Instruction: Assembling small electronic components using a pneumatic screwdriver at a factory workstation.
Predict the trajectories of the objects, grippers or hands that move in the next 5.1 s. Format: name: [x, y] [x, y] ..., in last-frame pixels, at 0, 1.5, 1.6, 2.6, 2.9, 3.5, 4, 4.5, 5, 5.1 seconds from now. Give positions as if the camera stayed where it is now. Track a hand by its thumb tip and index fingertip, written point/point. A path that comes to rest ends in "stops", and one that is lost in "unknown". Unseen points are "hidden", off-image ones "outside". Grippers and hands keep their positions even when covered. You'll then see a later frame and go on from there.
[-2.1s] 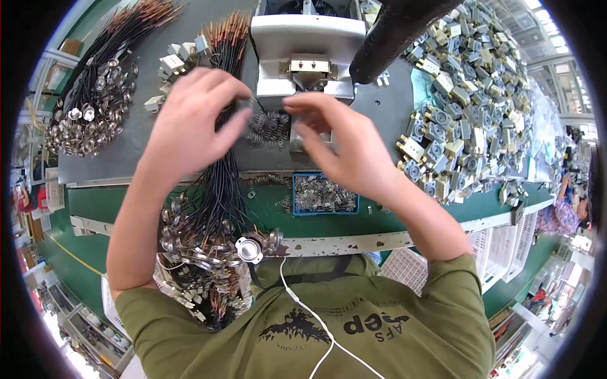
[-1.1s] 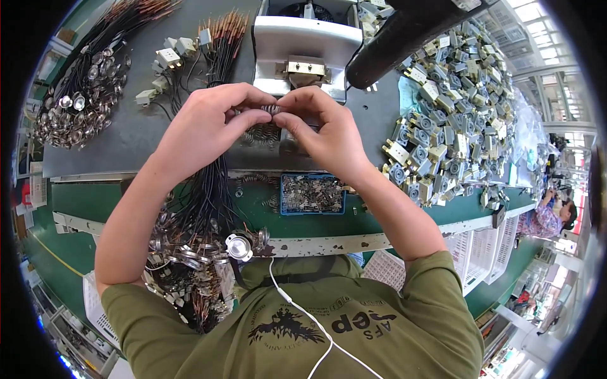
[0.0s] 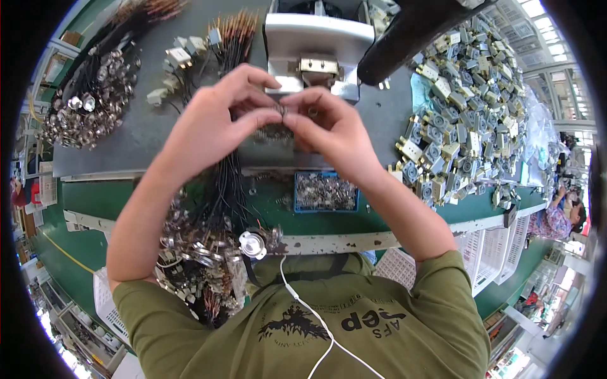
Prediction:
small metal coil spring: [281, 110] hidden hidden hidden hidden hidden [235, 172] hidden hidden hidden
black wire with round metal cap: hidden hidden hidden [277, 249] [316, 239] [302, 229] [328, 228] [337, 211] [345, 194] [344, 193]
black wire with round metal cap: hidden hidden hidden hidden [305, 236] [286, 227] [292, 225] [300, 223] stops
left hand: [270, 115]/[272, 87] [213, 202]/[220, 203] [213, 201]/[220, 202] [202, 186]/[214, 185] [208, 182]/[218, 182] [229, 191]/[239, 184] [237, 182]/[238, 177] [305, 130]/[308, 119] [296, 154]/[299, 143] [291, 154]/[295, 139]
right hand: [288, 121]/[285, 101] [244, 205]/[256, 198] [247, 204]/[258, 197] [241, 186]/[256, 186] [259, 175]/[265, 178] [278, 187]/[258, 163] [292, 184]/[267, 161] [338, 167]/[332, 148] [438, 125]/[437, 102] [436, 124]/[436, 98]

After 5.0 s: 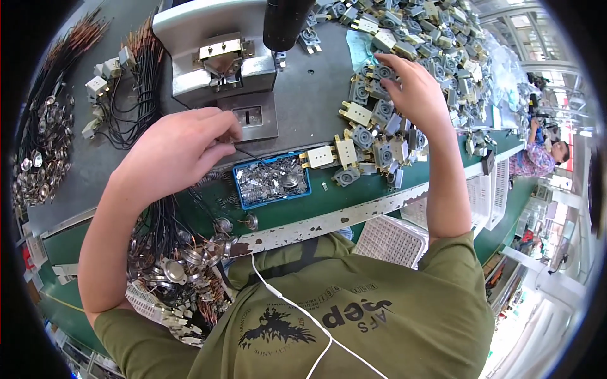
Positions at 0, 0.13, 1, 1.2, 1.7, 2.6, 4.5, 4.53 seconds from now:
black wire with round metal cap: [292, 178] [290, 177] [292, 179] [292, 179] [292, 179] hidden [277, 132] [278, 132]
gray switch housing with brass terminals: [384, 73] [385, 70] [303, 100] [298, 103] [243, 114] [258, 114] [244, 117] [244, 117]
right hand: [388, 80]/[382, 56] [384, 80]/[380, 52] [314, 117]/[302, 83] [307, 117]/[296, 86] [259, 127]/[248, 110] [266, 175]/[253, 161] [281, 127]/[254, 118] [280, 127]/[253, 118]

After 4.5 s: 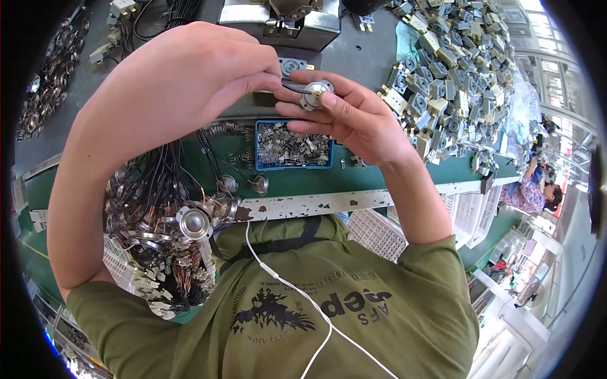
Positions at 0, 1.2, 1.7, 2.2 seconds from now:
black wire with round metal cap: [317, 95] [330, 54] [307, 100] [298, 109]
left hand: [256, 86]/[256, 75] [269, 101]/[270, 95] [244, 96]/[262, 84] [274, 118]/[264, 93]
right hand: [322, 90]/[290, 75] [362, 51]/[333, 33] [308, 96]/[293, 80] [298, 127]/[285, 98]

